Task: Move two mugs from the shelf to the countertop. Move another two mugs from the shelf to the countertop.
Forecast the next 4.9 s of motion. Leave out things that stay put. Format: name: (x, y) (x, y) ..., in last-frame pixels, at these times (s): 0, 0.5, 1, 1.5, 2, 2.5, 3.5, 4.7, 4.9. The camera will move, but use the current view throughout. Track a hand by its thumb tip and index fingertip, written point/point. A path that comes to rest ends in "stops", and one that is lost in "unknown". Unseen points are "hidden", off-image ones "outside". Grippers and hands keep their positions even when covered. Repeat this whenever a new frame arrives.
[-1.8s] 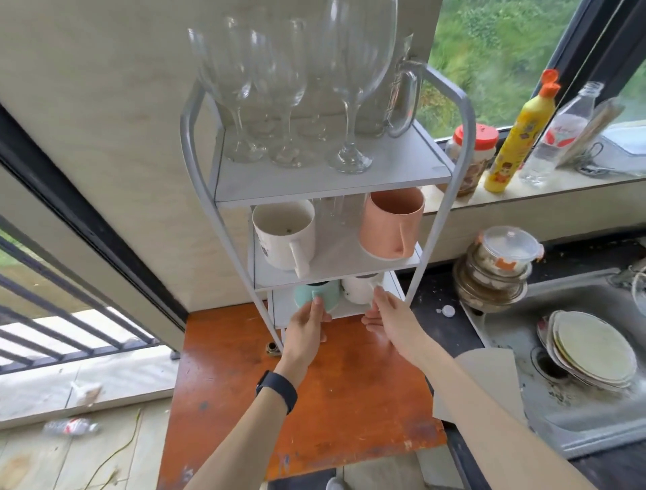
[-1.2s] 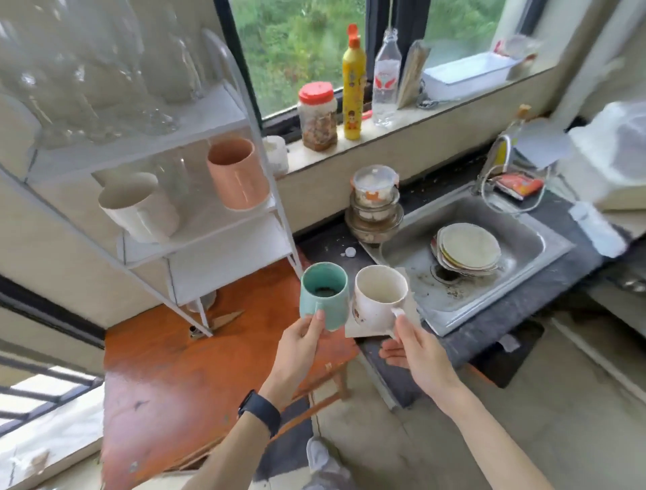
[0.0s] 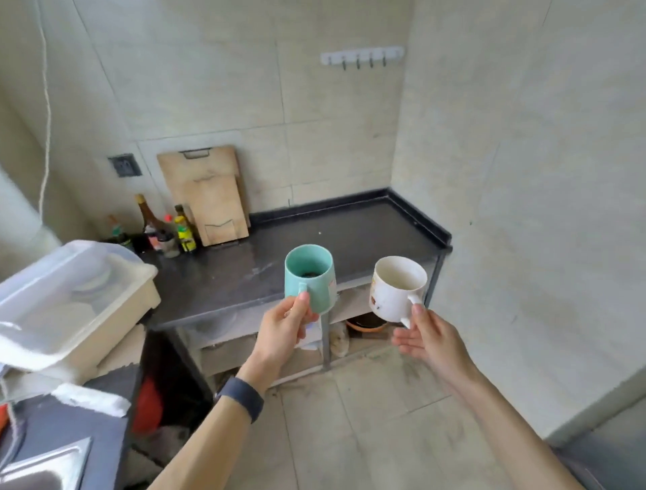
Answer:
teal mug: (310, 277) (335, 214) (364, 192) (371, 206) (377, 199) (378, 194) (374, 179) (382, 149) hidden
white mug with orange print: (398, 288) (412, 229) (405, 203) (397, 214) (395, 203) (392, 199) (386, 183) (393, 145) hidden
left hand: (303, 290)/(312, 317) (329, 227)/(333, 245) (358, 208)/(364, 219) (370, 219)/(375, 225) (378, 214)/(383, 219) (380, 212)/(382, 217) (375, 195)/(374, 202) (311, 178)/(299, 171) (298, 196)/(281, 188)
right hand: (415, 307)/(408, 329) (424, 242)/(418, 260) (413, 213)/(409, 225) (403, 222)/(403, 228) (400, 214)/(398, 219) (400, 210)/(397, 214) (388, 195)/(385, 200) (341, 163)/(332, 159) (321, 170)/(309, 166)

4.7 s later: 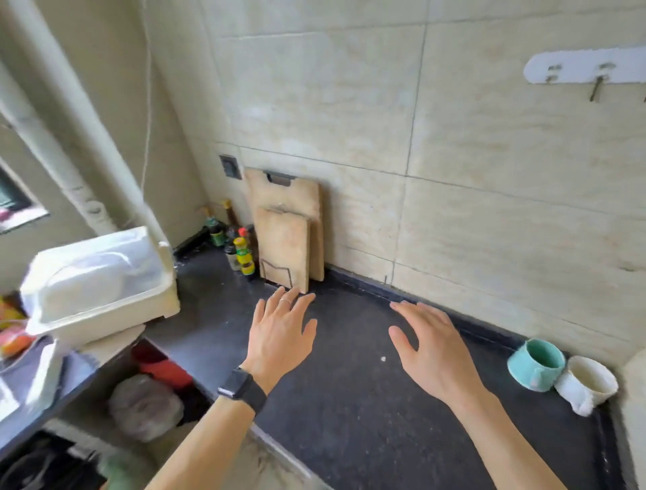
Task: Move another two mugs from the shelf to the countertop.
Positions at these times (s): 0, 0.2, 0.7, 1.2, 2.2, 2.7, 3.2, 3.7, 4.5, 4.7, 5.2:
left hand: (314, 319)/(311, 290) (199, 365)/(193, 329) unknown
right hand: (394, 327)/(393, 302) (292, 337)/(289, 309) outside unknown

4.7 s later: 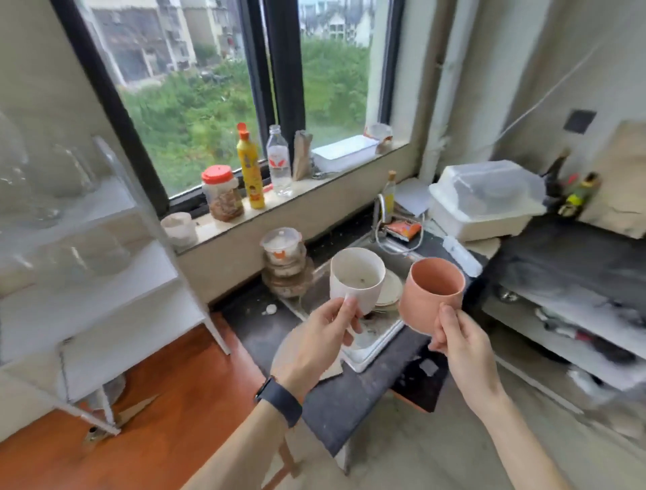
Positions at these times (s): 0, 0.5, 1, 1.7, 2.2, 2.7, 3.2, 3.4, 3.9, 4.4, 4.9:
white mug with dark print: (356, 279) outside outside outside outside outside outside outside outside outside outside
salmon pink mug: (432, 295) outside outside outside outside outside outside outside outside outside outside
left hand: (355, 296)/(360, 320) outside outside outside outside outside outside outside outside outside outside
right hand: (445, 307)/(441, 335) outside outside outside outside outside outside outside outside outside outside

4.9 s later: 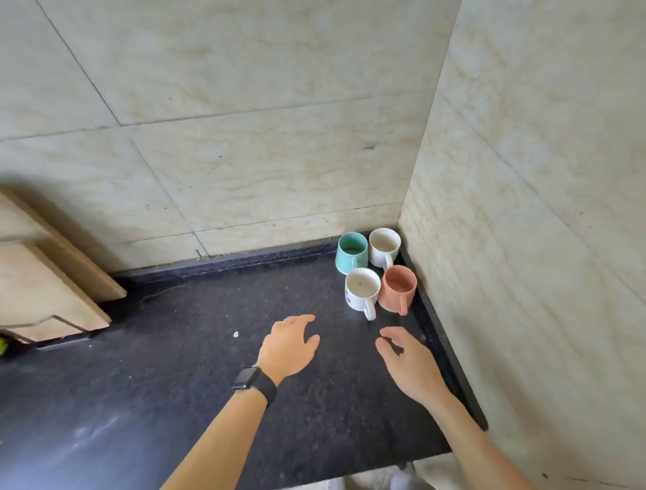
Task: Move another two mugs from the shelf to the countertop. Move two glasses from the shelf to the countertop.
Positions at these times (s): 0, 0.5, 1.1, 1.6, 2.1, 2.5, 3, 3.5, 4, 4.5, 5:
left hand: (317, 335)/(312, 316) outside/(45, 461) unknown
right hand: (377, 338)/(378, 328) (176, 417)/(163, 382) unknown

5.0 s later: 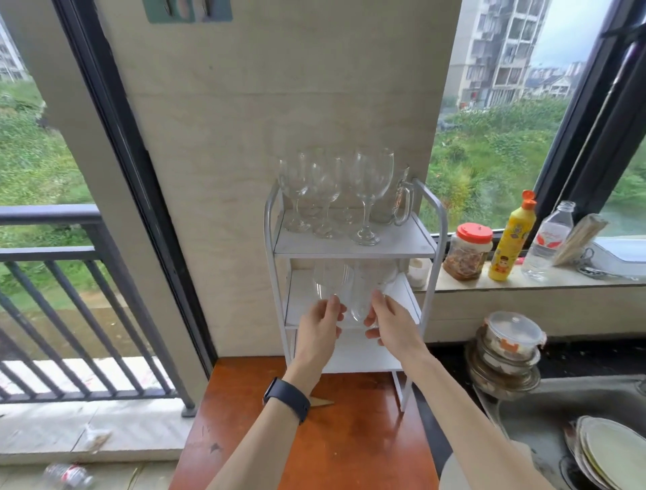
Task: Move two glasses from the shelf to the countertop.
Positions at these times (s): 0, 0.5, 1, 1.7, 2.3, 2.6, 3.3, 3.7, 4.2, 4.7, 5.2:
ribbed clear glass cup: (331, 282) (405, 358) outside hidden hidden hidden hidden hidden hidden hidden hidden
smooth curved clear glass cup: (371, 287) (451, 388) outside hidden hidden hidden hidden hidden hidden hidden hidden
left hand: (334, 296)/(344, 307) (410, 378)/(419, 400) outside unknown
right hand: (377, 289)/(366, 314) (466, 408)/(461, 448) outside unknown

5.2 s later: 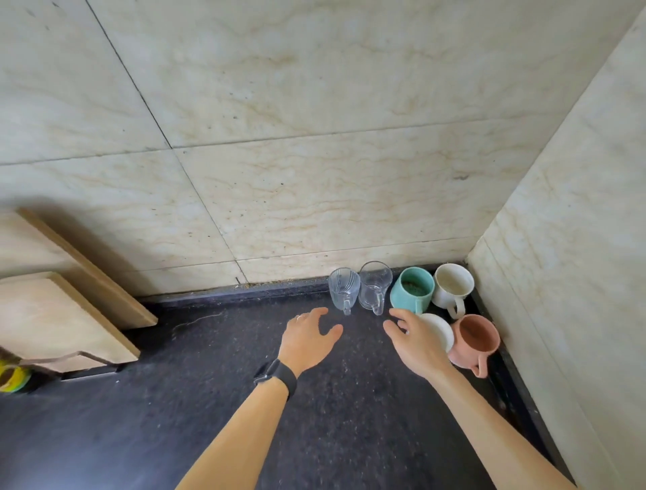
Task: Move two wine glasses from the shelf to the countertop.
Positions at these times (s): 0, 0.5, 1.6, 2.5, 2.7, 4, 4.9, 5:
left hand: (340, 324)/(325, 308) (235, 363)/(210, 310) unknown
right hand: (385, 322)/(388, 311) (348, 320)/(337, 288) unknown

